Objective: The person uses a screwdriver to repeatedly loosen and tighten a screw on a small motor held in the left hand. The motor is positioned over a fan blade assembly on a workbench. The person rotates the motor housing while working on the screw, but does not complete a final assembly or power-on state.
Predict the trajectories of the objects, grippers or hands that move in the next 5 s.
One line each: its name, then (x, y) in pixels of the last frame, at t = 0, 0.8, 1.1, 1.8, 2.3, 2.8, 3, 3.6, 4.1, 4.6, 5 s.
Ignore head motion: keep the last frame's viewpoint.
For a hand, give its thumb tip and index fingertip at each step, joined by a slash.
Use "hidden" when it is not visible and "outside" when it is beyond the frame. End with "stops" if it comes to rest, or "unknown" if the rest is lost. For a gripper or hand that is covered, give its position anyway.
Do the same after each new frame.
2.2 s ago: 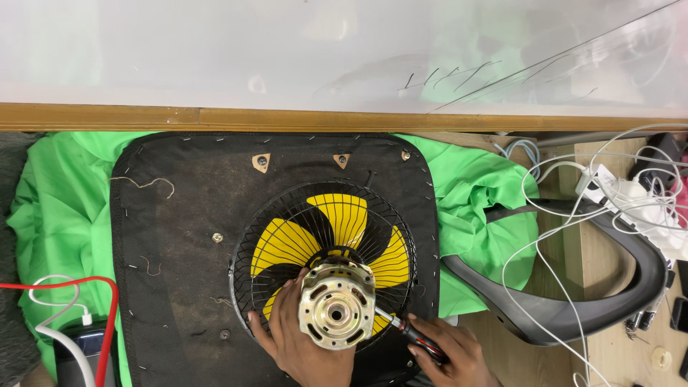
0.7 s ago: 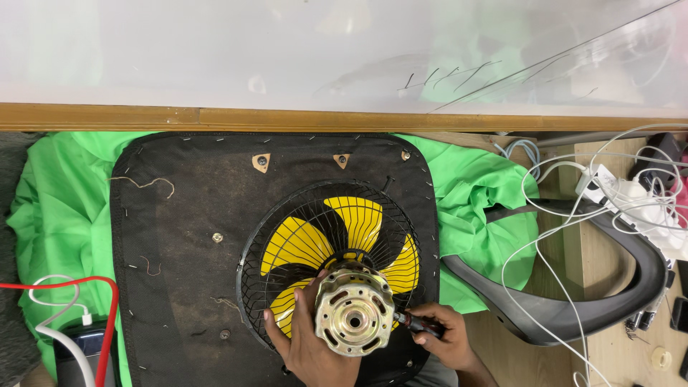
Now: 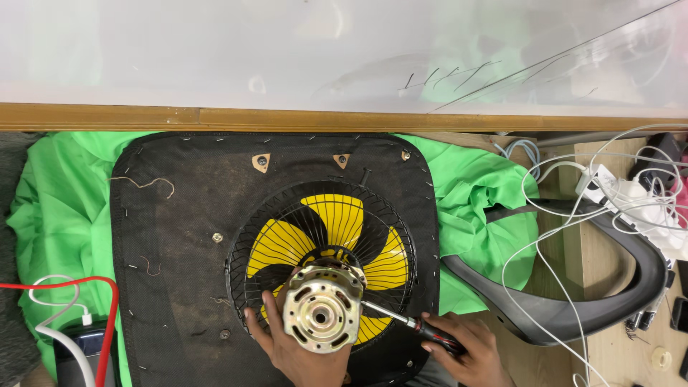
caged yellow-bladed fan with metal motor: (323, 272) (330, 273) (331, 272) (339, 271) (342, 271) (335, 269) (335, 269) (324, 267) (327, 268) stops
screwdriver with black and red handle: (417, 326) (401, 325) (403, 325) (412, 322) (413, 321) (409, 323) (409, 323) (414, 331) (450, 306) (442, 322) (442, 318)
left hand: (352, 306)/(309, 283) (349, 320)/(301, 283) (350, 318)/(303, 284) (366, 322)/(319, 285) (370, 321)/(324, 286) (367, 320)/(311, 283) (366, 320)/(311, 284) (354, 316)/(294, 281) (352, 319)/(292, 292) (363, 338)/(302, 315) (337, 348)/(288, 331)
right hand: (425, 346)/(430, 315) (415, 347)/(410, 320) (410, 341)/(406, 312) (419, 329)/(409, 310) (423, 322)/(411, 311) (416, 332)/(413, 314) (415, 332)/(413, 313) (422, 352)/(432, 330) (436, 325)/(431, 307) (420, 330)/(419, 313) (415, 321)/(419, 308)

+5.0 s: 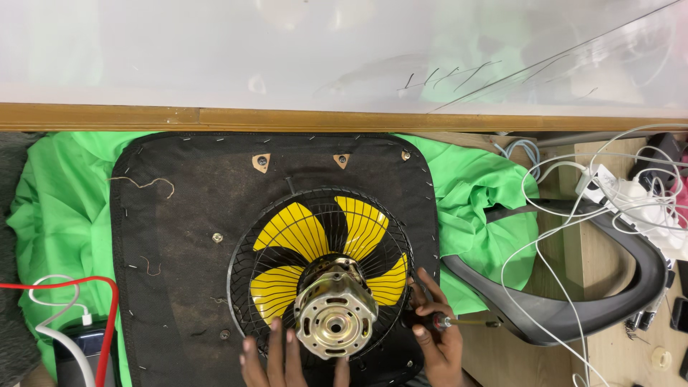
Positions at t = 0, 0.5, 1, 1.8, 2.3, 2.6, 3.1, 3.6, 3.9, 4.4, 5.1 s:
screwdriver with black and red handle: (442, 321) (434, 349) (434, 329) (454, 332) (422, 336) (415, 326) (427, 323) (433, 325) (434, 322) (432, 326) (425, 332)
left hand: (337, 352)/(288, 334) (332, 332)/(279, 295) (353, 337)/(292, 309) (345, 361)/(328, 357) (359, 348)/(337, 312) (346, 347)/(323, 304) (357, 332)/(305, 293) (363, 325)/(294, 294) (359, 325)/(292, 302) (368, 333)/(299, 287) (366, 325)/(296, 306)
right hand: (415, 324)/(419, 311) (409, 345)/(416, 340) (407, 331)/(413, 324) (414, 326)/(410, 306) (380, 326)/(376, 306) (379, 318)/(370, 302) (387, 319)/(380, 310) (390, 327)/(384, 315) (391, 326)/(385, 313) (391, 326)/(384, 307) (388, 333)/(377, 304)

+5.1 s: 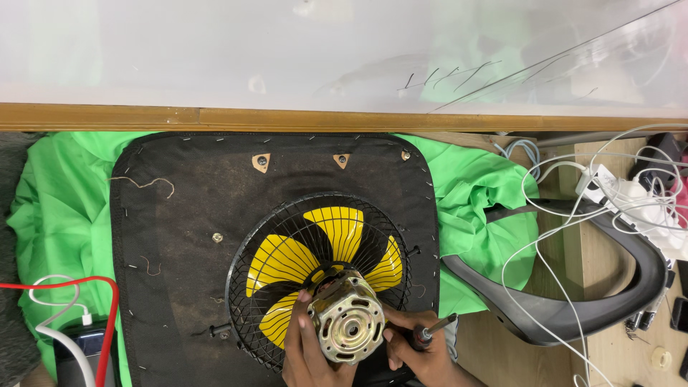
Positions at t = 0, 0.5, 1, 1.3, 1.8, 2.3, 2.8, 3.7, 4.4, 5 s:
caged yellow-bladed fan with metal motor: (326, 284) (325, 284) (323, 273) (327, 247) stops
screwdriver with black and red handle: (427, 333) (425, 326) (429, 307) (414, 309) (418, 334) (425, 340) (418, 331) (418, 316) (406, 314) (410, 321)
left hand: (368, 327)/(298, 308) (362, 331)/(345, 310) (348, 309)/(341, 300) (349, 290)/(347, 263) (349, 293)/(345, 270) (348, 292)/(347, 269) (345, 295)/(346, 271) (348, 292)/(346, 273) (363, 293)/(342, 280) (354, 295)/(345, 279)
right hand: (389, 335)/(378, 305) (390, 335)/(380, 305) (433, 340)/(415, 299) (420, 334)/(422, 300) (420, 349)/(426, 324) (438, 356)/(440, 339) (432, 349)/(432, 329) (428, 333)/(423, 303) (405, 325)/(415, 301) (414, 342)/(423, 311)

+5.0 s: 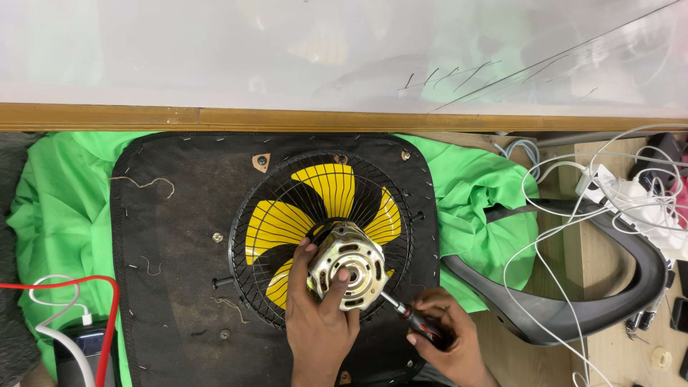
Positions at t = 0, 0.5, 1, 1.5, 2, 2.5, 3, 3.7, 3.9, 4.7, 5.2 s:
left hand: (354, 288)/(345, 270) (354, 293)/(350, 266) (359, 294)/(347, 266) (367, 295)/(347, 266) (370, 293)/(350, 273) (369, 295)/(351, 268) (369, 295)/(348, 271) (369, 295)/(349, 272) (369, 295)/(349, 276) (367, 298)/(354, 281) (370, 299)/(348, 283)
right hand: (413, 335)/(422, 305) (422, 336)/(426, 311) (418, 329)/(428, 304) (430, 336)/(428, 308) (421, 332)/(431, 314) (422, 339)/(413, 309) (420, 329)/(431, 316) (423, 337)/(413, 308) (415, 329)/(426, 310) (415, 334)/(429, 313) (424, 337)/(415, 312)

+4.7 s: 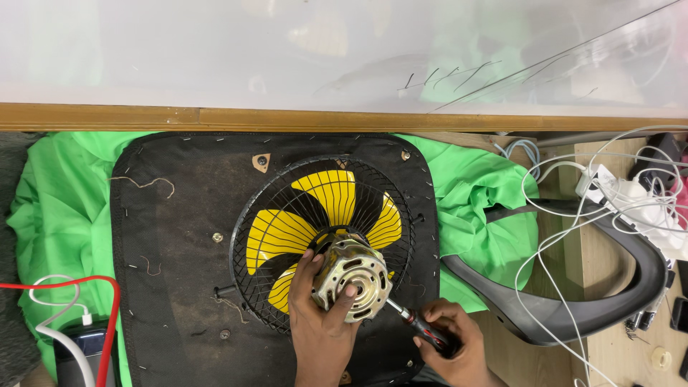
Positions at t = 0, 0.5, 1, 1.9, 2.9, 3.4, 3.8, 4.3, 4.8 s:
left hand: (367, 300)/(354, 282) (370, 300)/(349, 285) (369, 297)/(352, 278) (372, 298)/(352, 278) (370, 293)/(349, 280) (365, 293)/(351, 277) (364, 295)/(347, 278) (368, 296)/(326, 287) (362, 293)/(314, 282)
right hand: (415, 336)/(430, 314) (425, 338)/(416, 313) (415, 325)/(422, 317) (420, 327)/(427, 317) (415, 328)/(423, 304) (408, 328)/(423, 307) (416, 335)/(414, 309) (408, 325)/(419, 304) (413, 316)/(403, 304)

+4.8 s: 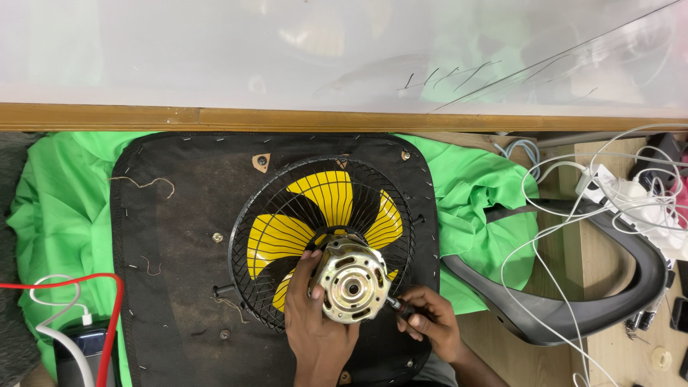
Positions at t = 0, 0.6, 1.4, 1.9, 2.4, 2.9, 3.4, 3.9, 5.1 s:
screwdriver with black and red handle: (406, 310) (403, 311) (401, 309) (402, 307) (402, 307) (402, 307) (404, 309) (420, 322) (425, 326)
left hand: (361, 292)/(312, 281) (359, 296)/(316, 283) (358, 287)/(317, 273) (360, 287)/(324, 278) (361, 289)/(327, 271) (374, 283)/(317, 253) (374, 288)/(329, 267) (367, 287)/(316, 270) (363, 288)/(304, 263)
right hand: (412, 315)/(402, 303) (406, 316)/(400, 303) (406, 315)/(401, 306) (404, 314)/(394, 308) (403, 314)/(389, 308) (404, 313)/(390, 309) (402, 314)/(390, 300) (426, 344)/(431, 315) (434, 347)/(434, 312)

